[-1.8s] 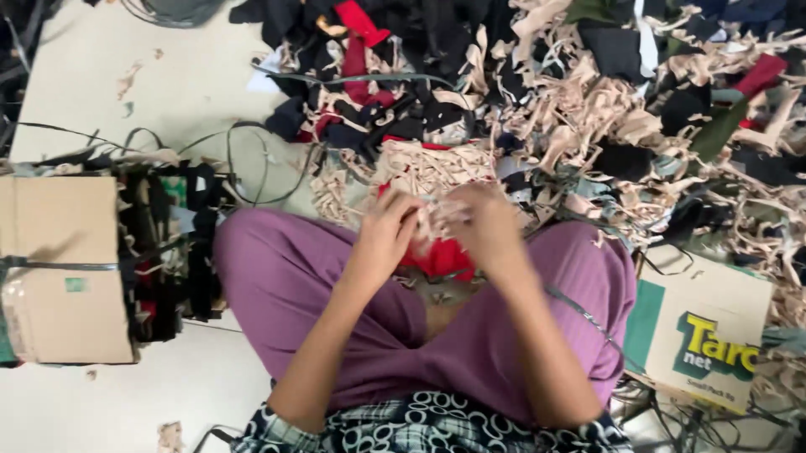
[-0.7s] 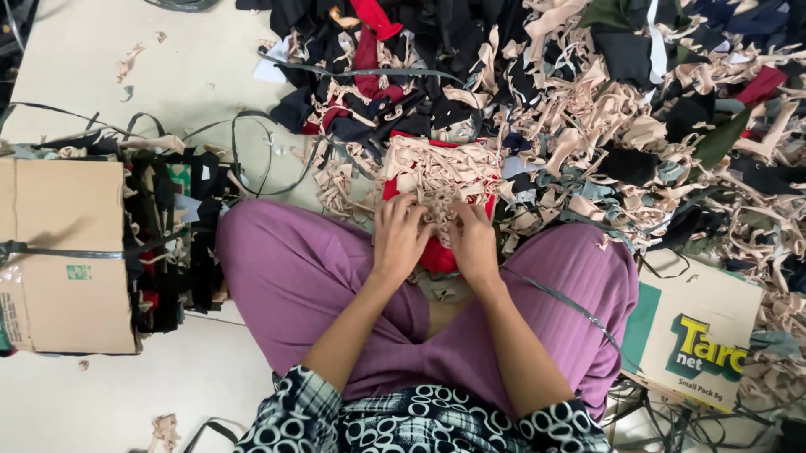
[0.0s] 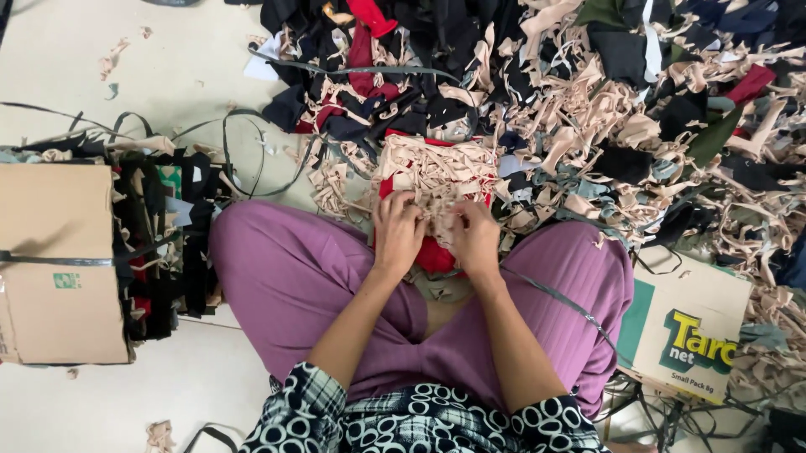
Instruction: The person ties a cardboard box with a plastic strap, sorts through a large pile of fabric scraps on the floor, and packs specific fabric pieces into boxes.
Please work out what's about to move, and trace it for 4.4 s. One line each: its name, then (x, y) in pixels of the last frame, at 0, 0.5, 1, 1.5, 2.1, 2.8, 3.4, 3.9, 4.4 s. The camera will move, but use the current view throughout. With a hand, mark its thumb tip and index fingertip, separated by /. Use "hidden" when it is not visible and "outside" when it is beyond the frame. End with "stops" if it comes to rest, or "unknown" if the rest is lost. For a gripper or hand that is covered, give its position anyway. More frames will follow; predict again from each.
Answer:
bunch of beige fabric scraps: (438, 214) (439, 218) (445, 214) (452, 208) (425, 209) (401, 202) (396, 209) stops
left hand: (424, 219)/(418, 215) (423, 223)/(424, 208) (442, 221)/(436, 209) (448, 221)/(455, 197) (414, 218)/(402, 195) (389, 206)/(374, 193) (381, 205)/(381, 197) (383, 213)/(383, 195) (387, 219)/(378, 196)
right hand: (454, 218)/(450, 210) (454, 220)/(449, 207) (458, 220)/(459, 201) (465, 222)/(465, 196) (440, 224)/(437, 210) (414, 197)/(413, 181) (399, 201)/(401, 183) (399, 241)/(397, 221) (393, 247)/(387, 236)

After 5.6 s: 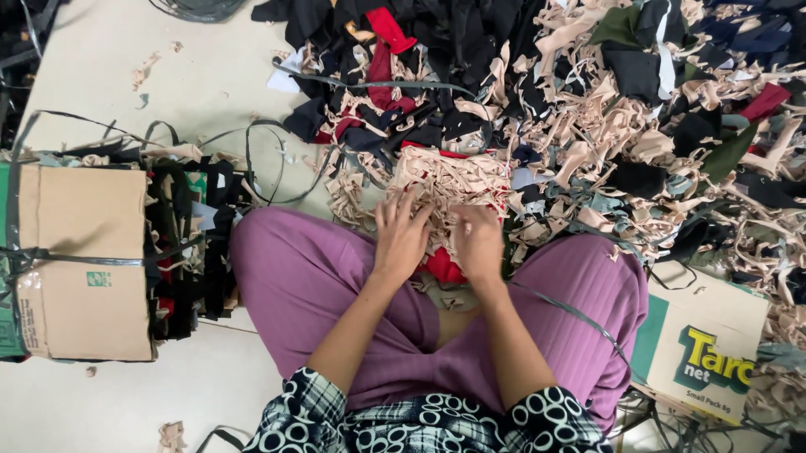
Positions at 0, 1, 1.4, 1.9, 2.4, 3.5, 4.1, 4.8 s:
bunch of beige fabric scraps: (438, 224) (461, 227) (468, 226) (438, 215) (438, 215) hidden hidden hidden
bunch of beige fabric scraps: (609, 125) (609, 125) (609, 125) (609, 125) (618, 113) (466, 227) (463, 223) (451, 245)
left hand: (428, 226)/(432, 207) (455, 248)/(457, 230) (467, 239)/(465, 226) (542, 165)/(554, 141) (598, 112)/(599, 112) (446, 230)/(458, 214) (435, 228)/(447, 210) (433, 256)/(434, 252)
right hand: (461, 222)/(452, 211) (475, 236)/(473, 228) (486, 223)/(483, 215) (583, 153)/(584, 148) (626, 125)/(630, 114) (475, 225)/(472, 203) (471, 225)/(475, 208) (470, 255)/(457, 245)

